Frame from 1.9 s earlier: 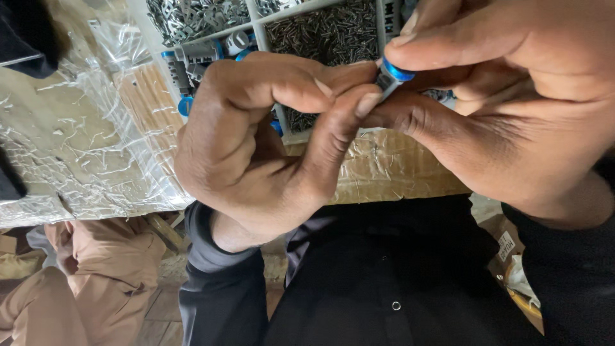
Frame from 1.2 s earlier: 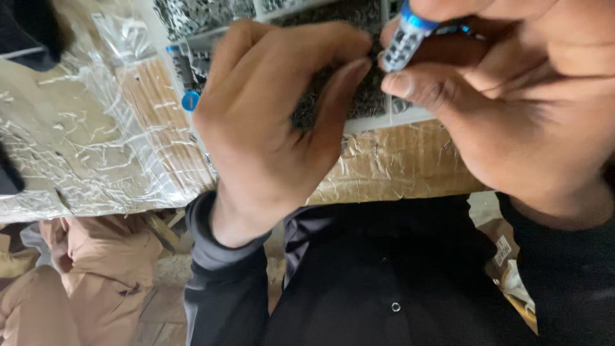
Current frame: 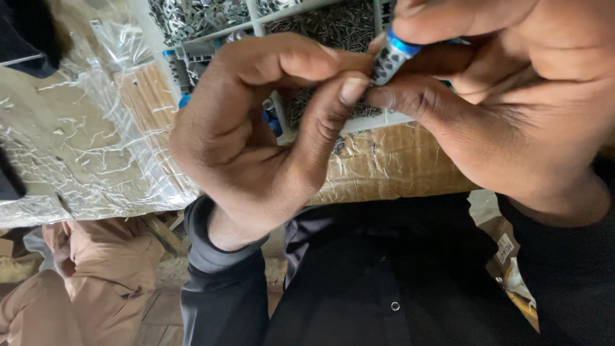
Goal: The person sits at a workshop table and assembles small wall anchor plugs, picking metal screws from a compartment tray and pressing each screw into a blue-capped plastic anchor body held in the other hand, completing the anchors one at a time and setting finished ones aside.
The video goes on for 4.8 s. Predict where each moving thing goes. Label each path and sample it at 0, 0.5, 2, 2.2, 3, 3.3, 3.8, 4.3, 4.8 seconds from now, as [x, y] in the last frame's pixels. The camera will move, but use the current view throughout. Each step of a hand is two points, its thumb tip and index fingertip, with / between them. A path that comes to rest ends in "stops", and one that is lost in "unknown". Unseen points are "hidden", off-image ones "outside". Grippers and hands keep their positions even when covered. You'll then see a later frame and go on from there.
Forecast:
grey cylinder with blue cap: [392, 58] [382, 73] [426, 224] [421, 229] [561, 144] [575, 162] [462, 251] [413, 234] [412, 238]
left hand: [347, 82]/[314, 69] [354, 98]/[315, 85] [441, 48]/[454, 28] [385, 84]/[403, 52] [476, 173]/[498, 162] [373, 197]/[385, 190] [434, 185]/[423, 137] [370, 227]/[371, 231] [377, 267]/[361, 234]
right hand: [394, 85]/[413, 24] [396, 90]/[409, 51] [418, 238]/[436, 220] [415, 243]/[433, 227] [526, 162]/[602, 136] [534, 181]/[609, 141] [455, 270]/[479, 240] [417, 253]/[420, 222] [385, 275]/[377, 252]

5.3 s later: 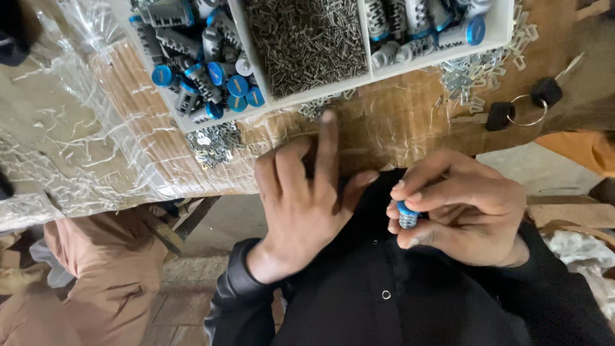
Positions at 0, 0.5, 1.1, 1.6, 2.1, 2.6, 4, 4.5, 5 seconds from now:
grey cylinder with blue cap: [407, 214] [415, 203] [397, 199] [353, 230] [373, 220] [374, 210] [355, 231] [359, 227] [405, 204]
left hand: [363, 175]/[329, 129] [329, 159]/[334, 148] [364, 199]/[362, 199] [332, 227]/[323, 206] [283, 187]/[249, 158] [296, 212]/[288, 212] [340, 225]/[323, 207] [291, 190]/[288, 187] [398, 222]/[396, 211]
right hand: [409, 234]/[407, 202] [416, 227]/[421, 184] [401, 219]/[401, 185] [362, 247]/[355, 220] [370, 241]/[369, 206] [377, 237]/[372, 190] [367, 253]/[354, 216] [368, 251]/[359, 215] [402, 229]/[406, 190]

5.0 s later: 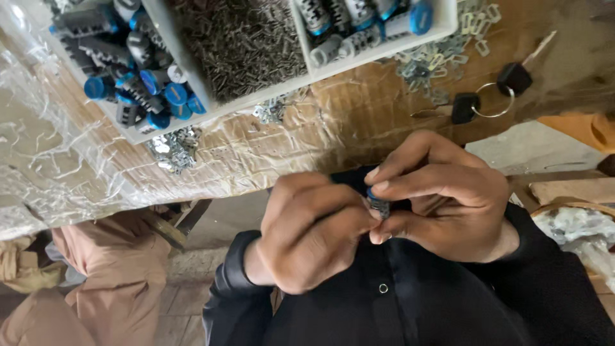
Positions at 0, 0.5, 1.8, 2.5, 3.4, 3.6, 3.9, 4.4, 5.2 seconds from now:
grey cylinder with blue cap: [378, 203] [339, 222] [399, 225] [421, 219] [516, 170] [561, 151] [355, 192] [358, 206] hidden
pair of black-headed keys on a ring: [492, 99] [492, 99] [492, 99] [492, 99] [492, 99] [468, 130] [334, 211] [294, 231] hidden
left hand: [371, 222]/[364, 212] [283, 186]/[246, 158] [383, 212]/[373, 172] [358, 193]/[360, 175] [425, 157]/[461, 118] [424, 169]/[424, 142] [324, 221]/[304, 216] [302, 233]/[280, 238] outside
right hand: [376, 228]/[377, 189] [343, 250]/[333, 210] [405, 259]/[396, 211] [418, 242]/[423, 202] [516, 189]/[530, 161] [551, 165]/[570, 138] [373, 203]/[370, 176] [370, 211]/[373, 186] outside

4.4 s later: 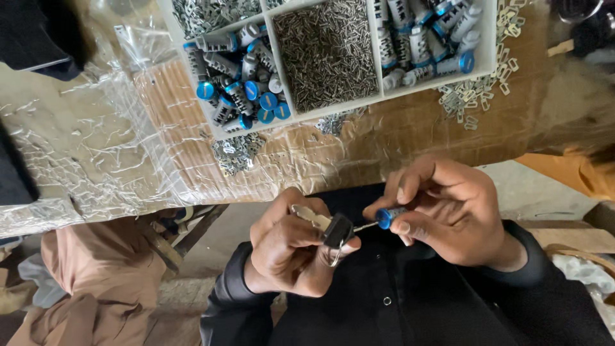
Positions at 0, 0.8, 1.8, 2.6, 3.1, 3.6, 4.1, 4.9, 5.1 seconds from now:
grey cylinder with blue cap: hidden hidden [376, 9] [391, 24] [383, 41] [379, 58] [377, 47] [370, 23] [372, 24]
left hand: [340, 239]/[323, 240] [307, 36]/[310, 33] [345, 54]/[327, 27] [354, 53]/[342, 40] [357, 63]/[348, 44] [352, 69]/[345, 55] [344, 83]/[326, 62] [349, 58]/[346, 30] [354, 58]/[351, 37]
right hand: [403, 221]/[405, 200] [412, 47]/[429, 23] [378, 37]/outside [394, 50]/outside [387, 65]/[408, 5] [381, 81]/[393, 38] [378, 61]/[389, 21] [372, 46]/outside [373, 49]/outside

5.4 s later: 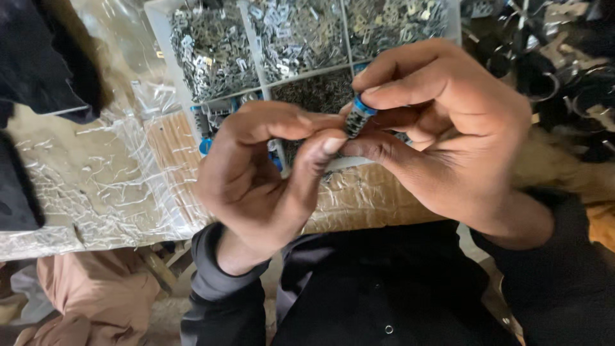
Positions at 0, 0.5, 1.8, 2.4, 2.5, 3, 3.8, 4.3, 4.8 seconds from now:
grey cylinder with blue cap: [358, 116] [354, 121] [356, 137] [359, 137] [353, 136] [361, 109] [367, 103] [365, 106] [365, 120]
left hand: [327, 132]/[303, 121] [339, 138]/[306, 127] [322, 134]/[289, 128] [338, 150]/[301, 139] [345, 143]/[299, 121] [327, 121]/[319, 111] [334, 115]/[327, 109] [339, 113]/[328, 107] [331, 143]/[310, 127]
right hand: [357, 138]/[373, 95] [350, 138]/[363, 109] [345, 147]/[363, 117] [341, 155]/[368, 123] [339, 146]/[359, 116] [359, 124]/[373, 80] [366, 116]/[382, 80] [361, 116]/[378, 77] [366, 137]/[382, 94]

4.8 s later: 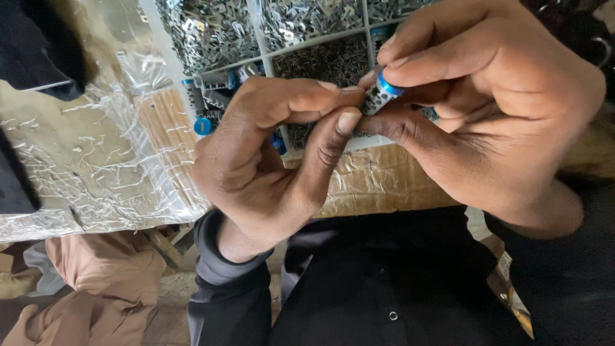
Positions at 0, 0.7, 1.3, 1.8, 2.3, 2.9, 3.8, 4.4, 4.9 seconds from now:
grey cylinder with blue cap: [381, 93] [384, 92] [378, 99] [386, 64] [484, 251] [451, 233] outside [517, 229] [430, 259]
pair of black-headed keys on a ring: hidden hidden hidden hidden hidden [375, 339] [548, 159] [485, 167] [485, 167]
left hand: [342, 120]/[318, 101] [351, 89]/[348, 77] [343, 120]/[318, 106] [321, 101]/[313, 86] outside [367, 328]/[350, 315] [485, 189]/[527, 167] [346, 212]/[351, 206] [387, 179]/[370, 143]
right hand: [382, 113]/[404, 61] [379, 104]/[403, 59] [378, 115]/[396, 73] [378, 98]/[409, 37] [478, 263]/[500, 242] [446, 247]/[467, 228] [583, 223]/outside [494, 245]/[546, 209] [424, 271]/[438, 253]

